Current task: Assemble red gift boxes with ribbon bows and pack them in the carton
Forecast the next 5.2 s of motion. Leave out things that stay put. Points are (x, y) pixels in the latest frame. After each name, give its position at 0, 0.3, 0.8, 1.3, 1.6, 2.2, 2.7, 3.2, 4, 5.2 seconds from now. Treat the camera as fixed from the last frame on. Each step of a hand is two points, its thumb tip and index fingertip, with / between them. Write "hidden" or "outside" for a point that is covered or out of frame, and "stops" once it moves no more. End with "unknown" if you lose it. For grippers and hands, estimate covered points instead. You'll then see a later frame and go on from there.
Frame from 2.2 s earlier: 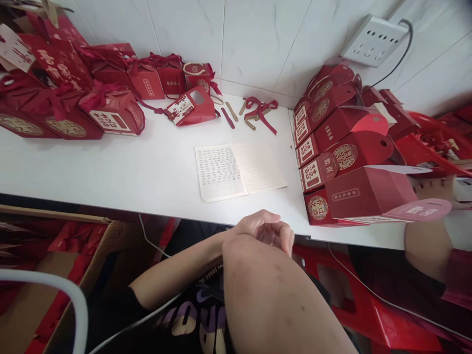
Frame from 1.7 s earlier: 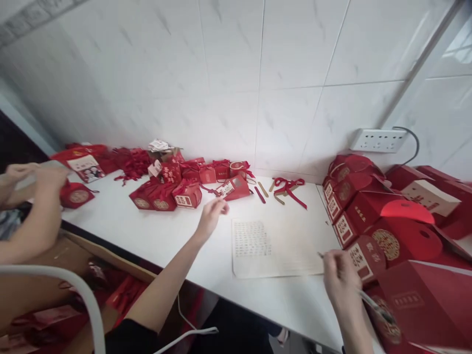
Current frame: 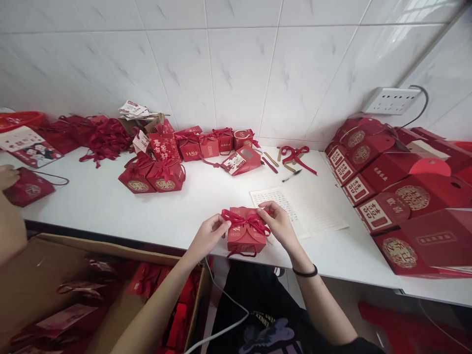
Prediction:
left hand: (230, 221)/(227, 230) (229, 224)/(227, 233) (211, 240)/(206, 248) (252, 223)/(251, 219) (248, 217)/(244, 220) (248, 217)/(245, 216) (233, 220)/(236, 216) (236, 220)/(234, 223) (235, 214)/(227, 225) (244, 219)/(244, 219)
right hand: (258, 208)/(259, 208) (261, 209)/(262, 209) (271, 209)/(272, 211) (273, 221)/(271, 223) (267, 242)/(265, 243) (257, 212)/(257, 215) (252, 213)/(252, 214) (254, 208)/(256, 208) (258, 210)/(259, 206) (242, 260)/(238, 240)

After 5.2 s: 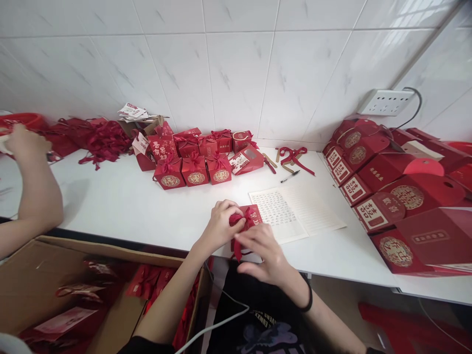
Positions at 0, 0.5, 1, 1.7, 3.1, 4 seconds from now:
left hand: (243, 219)/(243, 219) (241, 219)/(243, 220) (227, 217)/(230, 219) (229, 215)/(229, 217) (244, 220)/(246, 222) (246, 221)/(246, 223)
right hand: (240, 259)/(237, 240) (251, 206)/(256, 216) (254, 207)/(258, 219) (259, 208)/(263, 221) (237, 246)/(231, 250) (271, 243)/(283, 257)

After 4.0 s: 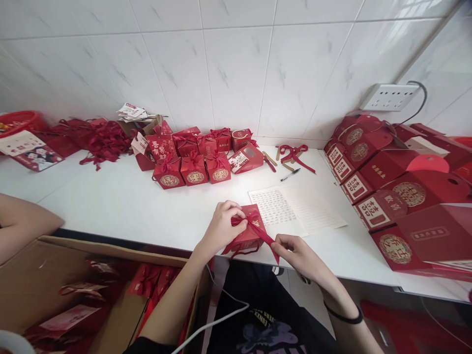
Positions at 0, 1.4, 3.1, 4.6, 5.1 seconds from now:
red gift box with ribbon bow: (246, 229) (246, 226) (250, 214) (93, 328) (136, 303)
left hand: (244, 221)/(245, 222) (227, 212)/(228, 221) (270, 273)/(263, 238) (103, 332)/(70, 325) (138, 319)/(123, 316)
right hand: (270, 242)/(282, 256) (258, 207)/(264, 222) (251, 243)/(268, 203) unknown

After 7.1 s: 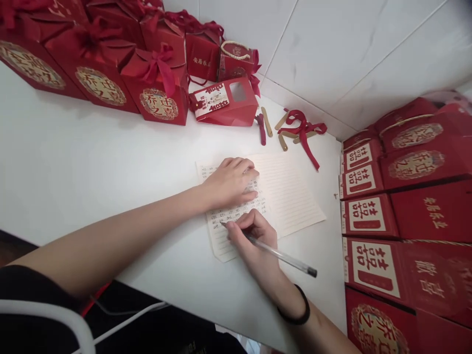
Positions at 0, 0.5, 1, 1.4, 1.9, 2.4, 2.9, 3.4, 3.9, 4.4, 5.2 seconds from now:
red gift box with ribbon bow: (159, 90) (159, 90) (159, 90) (159, 90) (159, 90) (159, 90) (150, 92) (156, 88) (182, 140) (166, 258) (156, 282)
clear pen with black grip: (270, 250) (269, 247) (269, 243) (269, 246) (261, 293) hidden outside (305, 242) (304, 264) stops
left hand: (254, 190)/(257, 177) (259, 193)/(260, 180) (259, 193)/(261, 181) (259, 193)/(259, 180) (258, 192)/(259, 181) (252, 181)/(251, 185) (172, 107)/(112, 60) (169, 105)/(108, 57) (158, 162)/(131, 98) outside/(130, 193) (130, 314)/(140, 299)
right hand: (228, 223)/(242, 235) (232, 226)/(248, 247) (233, 227)/(249, 247) (237, 226)/(254, 246) (236, 272)/(234, 274) (297, 217)/(275, 205) (311, 201)/(297, 203) (297, 205)/(285, 180) (302, 207)/(299, 181) (199, 289)/(199, 252) outside/(190, 321)

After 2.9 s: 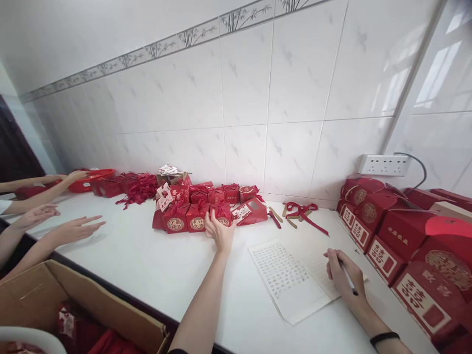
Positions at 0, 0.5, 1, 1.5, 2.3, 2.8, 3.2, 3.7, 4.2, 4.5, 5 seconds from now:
red gift box with ribbon bow: (221, 217) (221, 215) (238, 235) (254, 309) (256, 319) (256, 323) (257, 327) (260, 330) (270, 329) stops
clear pen with black grip: (347, 274) (329, 269) (337, 285) stops
left hand: (232, 221)/(214, 211) (229, 220)/(210, 210) (234, 249)/(220, 222) (234, 342)/(233, 260) (255, 309)/(255, 312) (259, 317)/(256, 319) (260, 317)/(256, 320) (262, 318)/(258, 322) (267, 325)/(264, 321) (268, 323)/(265, 321) (269, 321)/(264, 322)
right hand: (327, 250)/(325, 258) (334, 266)/(312, 247) (339, 266)/(322, 244) (280, 291)/(273, 293) (279, 312)/(284, 324) (283, 287)/(287, 309) (279, 333)/outside outside outside outside outside

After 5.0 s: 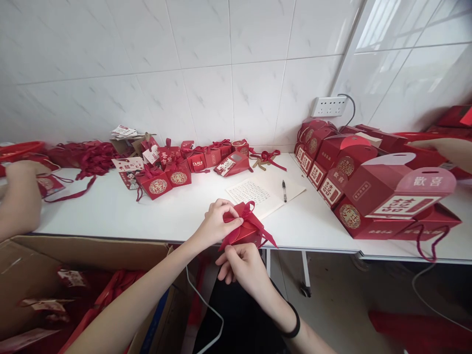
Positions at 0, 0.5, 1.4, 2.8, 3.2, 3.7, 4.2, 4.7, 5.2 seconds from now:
red gift box with ribbon bow: (243, 228) (246, 227) (244, 231) (237, 233) (235, 233) (234, 233) (233, 234) (235, 234) (237, 233)
left hand: (240, 220)/(237, 222) (239, 219)/(236, 221) (242, 218)/(240, 223) (220, 214)/(222, 217) (222, 214)/(222, 222) (224, 212)/(223, 224) (221, 208)/(227, 214) (226, 211)/(225, 224) (225, 213)/(216, 225)
right hand: (221, 246)/(216, 267) (231, 233)/(212, 259) (219, 268)/(217, 295) (247, 210)/(256, 222) (247, 211)/(254, 223) (244, 211)/(253, 222) (245, 211)/(253, 222) (246, 211)/(253, 222) (249, 208)/(255, 223)

